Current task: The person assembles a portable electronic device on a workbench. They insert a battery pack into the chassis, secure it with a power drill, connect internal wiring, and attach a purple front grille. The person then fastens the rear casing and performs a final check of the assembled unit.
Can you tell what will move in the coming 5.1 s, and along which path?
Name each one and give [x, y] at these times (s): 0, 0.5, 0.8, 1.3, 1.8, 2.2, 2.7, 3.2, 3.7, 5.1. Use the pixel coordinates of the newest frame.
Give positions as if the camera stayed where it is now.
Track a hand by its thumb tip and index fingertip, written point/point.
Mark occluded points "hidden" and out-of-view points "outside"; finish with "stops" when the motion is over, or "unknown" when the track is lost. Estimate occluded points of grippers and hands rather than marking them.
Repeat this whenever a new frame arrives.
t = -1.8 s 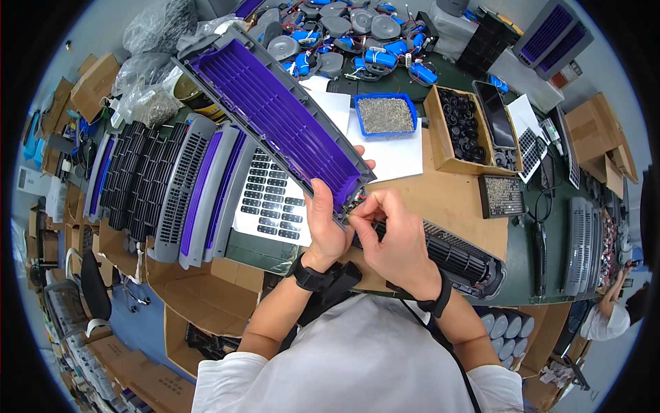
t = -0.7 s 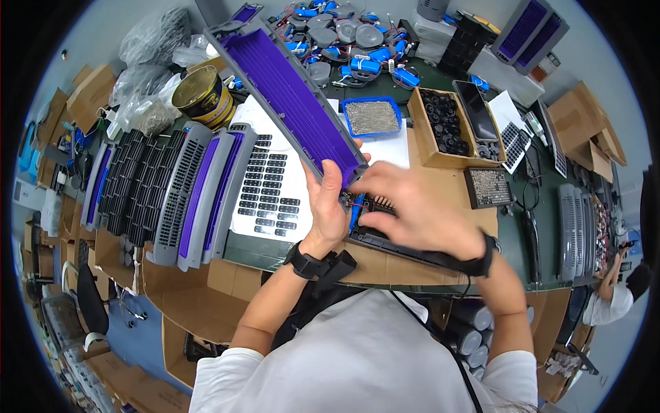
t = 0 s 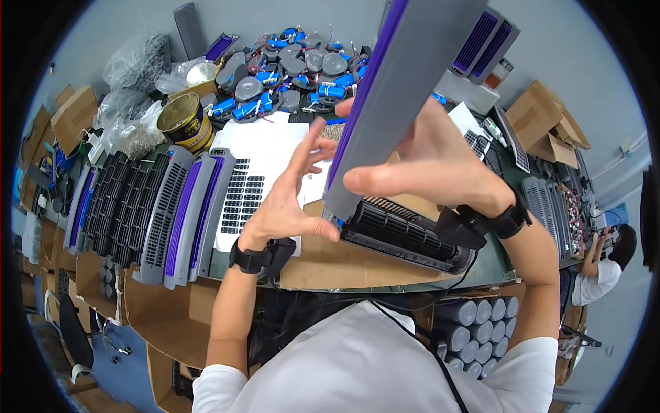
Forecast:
gray front casing with purple grille: [397, 93] [577, 115] [589, 152] [585, 125] [587, 126] [549, 83] [359, 73] [322, 104] [372, 114] [381, 203]
gray rear fan chassis: [402, 235] [471, 243] [413, 173] [433, 185] [458, 241] [391, 181] [361, 227] [368, 237] [368, 237] [355, 236]
left hand: [341, 246]/[325, 128] [343, 328]/[375, 222] [333, 250]/[329, 192] [308, 235]/[300, 192] [306, 223]/[297, 188] [352, 215]/[355, 118] [327, 244]/[304, 173] [342, 216]/[278, 151] [308, 217]/[332, 182] [341, 242]/[329, 176]
right hand: [355, 181]/[363, 99] [583, 140]/[538, 100] [613, 189]/[572, 99] [594, 144]/[560, 105] [592, 156]/[561, 98] [533, 106]/[491, 51] [344, 67]/[363, 45] [316, 95]/[351, 72] [321, 182]/[298, 189] [397, 233]/[357, 184]

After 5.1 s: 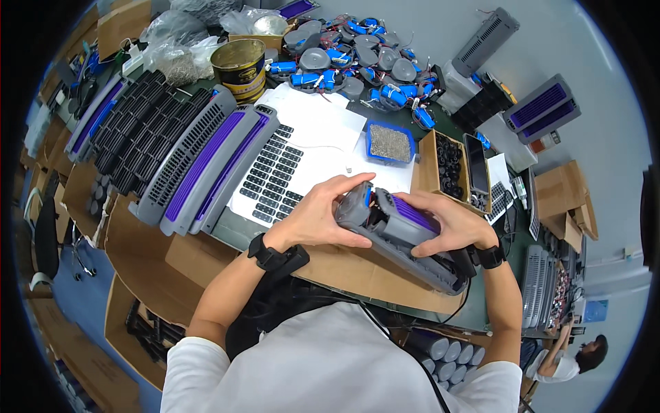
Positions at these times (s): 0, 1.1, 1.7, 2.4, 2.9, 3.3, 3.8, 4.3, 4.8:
gray front casing with purple grille: [412, 222] [389, 219] [375, 214] [332, 243] [220, 175] [229, 173] [230, 166] [233, 149] [234, 147]
gray rear fan chassis: [397, 251] [387, 242] [400, 239] [388, 206] [242, 135] [245, 129] [247, 122] hidden hidden
white charging cable: hidden [324, 148] [324, 148] [324, 148] [319, 149] [314, 132] [318, 122] [319, 120] [324, 115]
left hand: [362, 246]/[372, 177] [362, 195]/[363, 169] [326, 180]/[330, 152] [290, 207]/[277, 131] [224, 182]/[208, 145] [226, 176]/[217, 152] [223, 167]/[220, 151] [251, 148]/[232, 135] [255, 147]/[237, 132]
right hand: [417, 255]/[395, 195] [391, 259]/[405, 196] [399, 278]/[421, 222] [372, 279]/[389, 228] [341, 163]/[342, 154] [328, 151]/[326, 147] [319, 149]/[322, 147] [323, 143]/[313, 153] [326, 139]/[316, 151]

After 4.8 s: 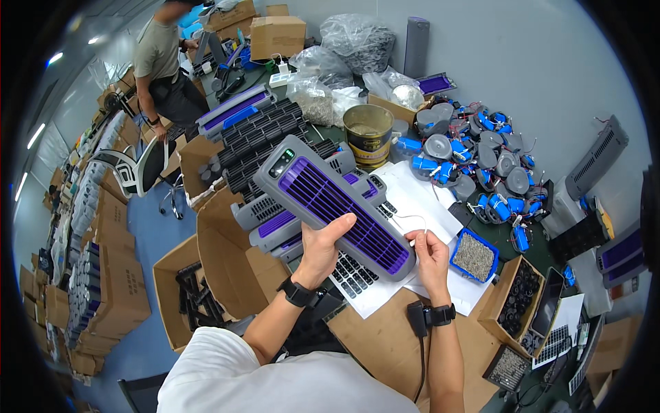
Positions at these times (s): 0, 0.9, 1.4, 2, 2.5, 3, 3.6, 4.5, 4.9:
gray front casing with purple grille: [334, 209] [337, 210] [328, 234] [410, 310] [437, 337] stops
gray rear fan chassis: hidden hidden [338, 210] [428, 286] [456, 315] stops
white charging cable: [415, 216] [414, 218] [421, 244] stops
left hand: [350, 217]/[342, 196] [353, 219]/[341, 198] [329, 239]/[330, 209] [382, 280]/[381, 220] [422, 310]/[419, 263] stops
right hand: [419, 232]/[407, 239] [419, 232]/[409, 241] [433, 248]/[439, 235] [474, 352]/[472, 334] [485, 380]/[481, 367] stops

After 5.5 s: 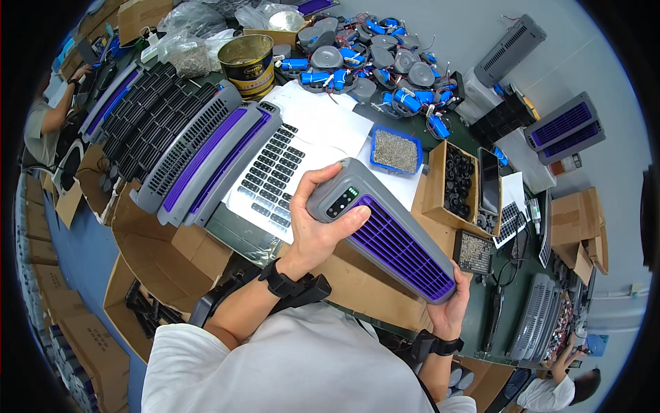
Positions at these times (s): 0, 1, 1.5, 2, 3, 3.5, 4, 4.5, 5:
gray front casing with purple grille: [392, 239] [364, 261] [350, 277] hidden hidden hidden hidden hidden hidden
gray rear fan chassis: [399, 210] [372, 231] [355, 249] [375, 246] stops
left hand: [365, 212]/[342, 167] [336, 254]/[333, 159] [320, 262]/[317, 219] [354, 169]/[350, 152] [385, 146]/[385, 143] [306, 193]/[311, 190] [312, 241]/[313, 239] [316, 239]/[309, 238] [380, 145]/[378, 138]
right hand: [458, 268]/[449, 261] [416, 296]/[430, 259] [402, 302]/[420, 254] [465, 188]/[468, 175] [406, 147]/[402, 139] [353, 187]/[349, 171] [345, 197]/[342, 178] [348, 196]/[344, 177] [403, 156]/[404, 152]

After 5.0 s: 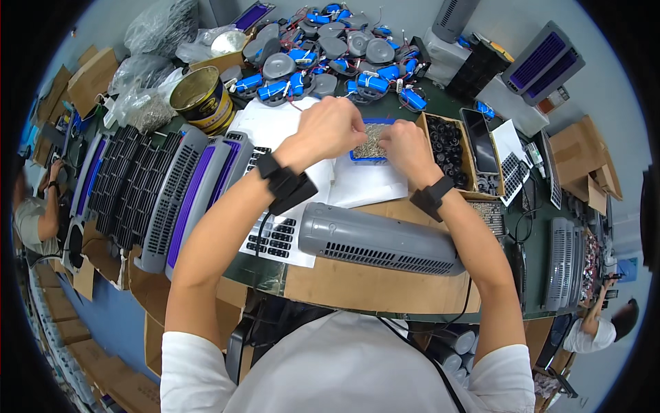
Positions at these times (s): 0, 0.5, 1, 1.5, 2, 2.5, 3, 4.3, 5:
left hand: [358, 140]/[354, 133] [368, 142]/[367, 138] [374, 145]/[371, 139] [369, 134]/[367, 129] [373, 267]/[384, 264] [376, 267]/[390, 265] [354, 197]/[365, 177] [354, 123]/[353, 122] [456, 223]/[457, 216]
right hand: [386, 142]/[386, 138] [393, 139]/[387, 136] [410, 219]/[402, 211] [408, 218]/[398, 204] [409, 217]/[398, 205] [410, 216]/[399, 207] [416, 178]/[411, 168] [466, 267]/[465, 259] [444, 281]/[449, 276]

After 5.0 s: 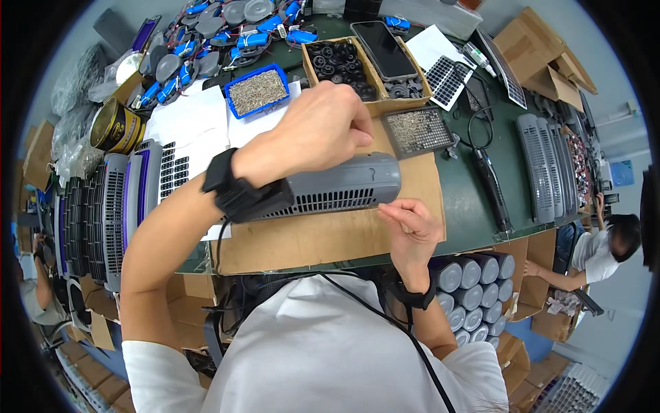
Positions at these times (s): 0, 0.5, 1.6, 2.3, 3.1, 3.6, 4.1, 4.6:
black electric screwdriver: [492, 189] [492, 189] [490, 184] [460, 207] [439, 201] [371, 199] [307, 213] [287, 223]
left hand: [358, 139]/[358, 132] [362, 147]/[362, 144] [341, 193]/[348, 156] [346, 195]/[375, 154] [356, 187]/[377, 155] [261, 197]/[285, 159] [272, 196]/[291, 165] [273, 198]/[293, 166]
right hand: [383, 212]/[384, 205] [369, 206]/[383, 206] [481, 181]/[498, 166] [518, 273]/[471, 156] [501, 232]/[426, 168] [490, 237]/[365, 141] [377, 228]/[294, 168] [307, 255]/[288, 189]

